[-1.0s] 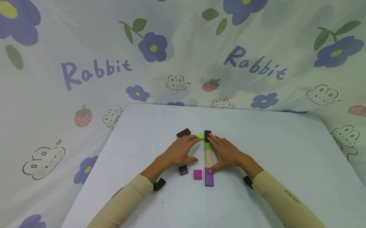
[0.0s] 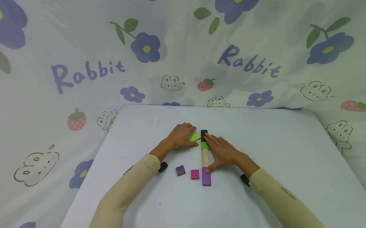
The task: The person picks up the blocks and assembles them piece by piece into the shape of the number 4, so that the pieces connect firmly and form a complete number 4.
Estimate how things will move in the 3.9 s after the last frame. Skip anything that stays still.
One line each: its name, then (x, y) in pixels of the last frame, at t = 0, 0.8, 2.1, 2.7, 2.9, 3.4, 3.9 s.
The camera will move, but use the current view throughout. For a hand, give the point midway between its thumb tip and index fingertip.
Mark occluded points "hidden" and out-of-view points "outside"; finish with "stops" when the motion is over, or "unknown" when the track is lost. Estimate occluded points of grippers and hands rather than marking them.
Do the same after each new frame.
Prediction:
lime green rectangular block: (194, 137) (194, 137) (195, 144) stops
left hand: (191, 137) (190, 139) (191, 146) stops

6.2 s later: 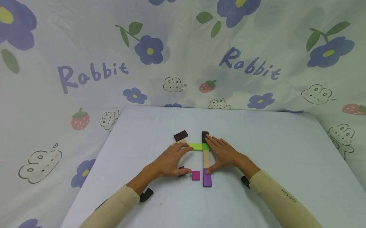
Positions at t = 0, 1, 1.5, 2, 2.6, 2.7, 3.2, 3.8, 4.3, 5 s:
dark purple square block: (181, 170) (181, 170) (181, 170) (181, 170) (181, 169) (181, 168) (181, 162) (181, 153) (182, 147) (184, 146)
left hand: (186, 161) (180, 169) (178, 170) (176, 172) (176, 172) (176, 171) (176, 164) (176, 155) (176, 149) (179, 147)

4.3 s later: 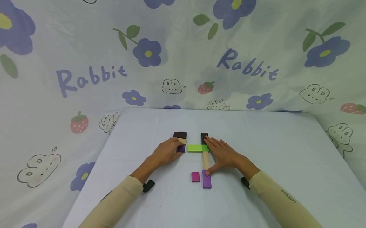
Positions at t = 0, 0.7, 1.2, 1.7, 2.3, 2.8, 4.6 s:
natural wood rectangular block: (180, 141) (182, 138) (183, 138) (183, 138) (183, 138) (181, 137) (178, 133)
left hand: (176, 151) (179, 148) (179, 148) (178, 145) (171, 137) (173, 137) (171, 134)

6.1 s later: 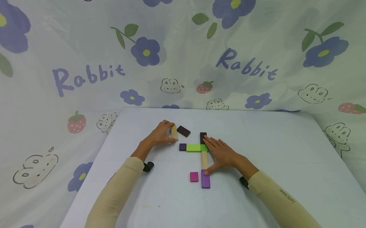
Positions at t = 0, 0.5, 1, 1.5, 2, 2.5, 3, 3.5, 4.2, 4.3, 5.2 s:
natural wood rectangular block: (174, 132) (181, 134) stops
left hand: (169, 133) (175, 134) (178, 135) stops

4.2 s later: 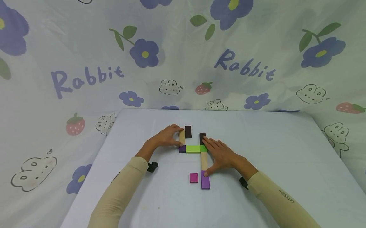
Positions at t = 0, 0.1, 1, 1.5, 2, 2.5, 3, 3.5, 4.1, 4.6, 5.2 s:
left hand: (177, 138) (177, 137) (178, 137) (180, 136) (180, 138) (182, 141) (184, 144) (185, 146) (187, 152) (188, 155) (188, 158)

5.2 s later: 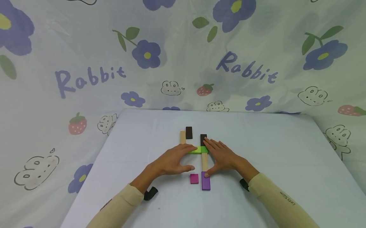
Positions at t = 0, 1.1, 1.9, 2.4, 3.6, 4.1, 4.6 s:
left hand: (189, 159) (191, 167) (192, 174) (191, 177) (189, 181) stops

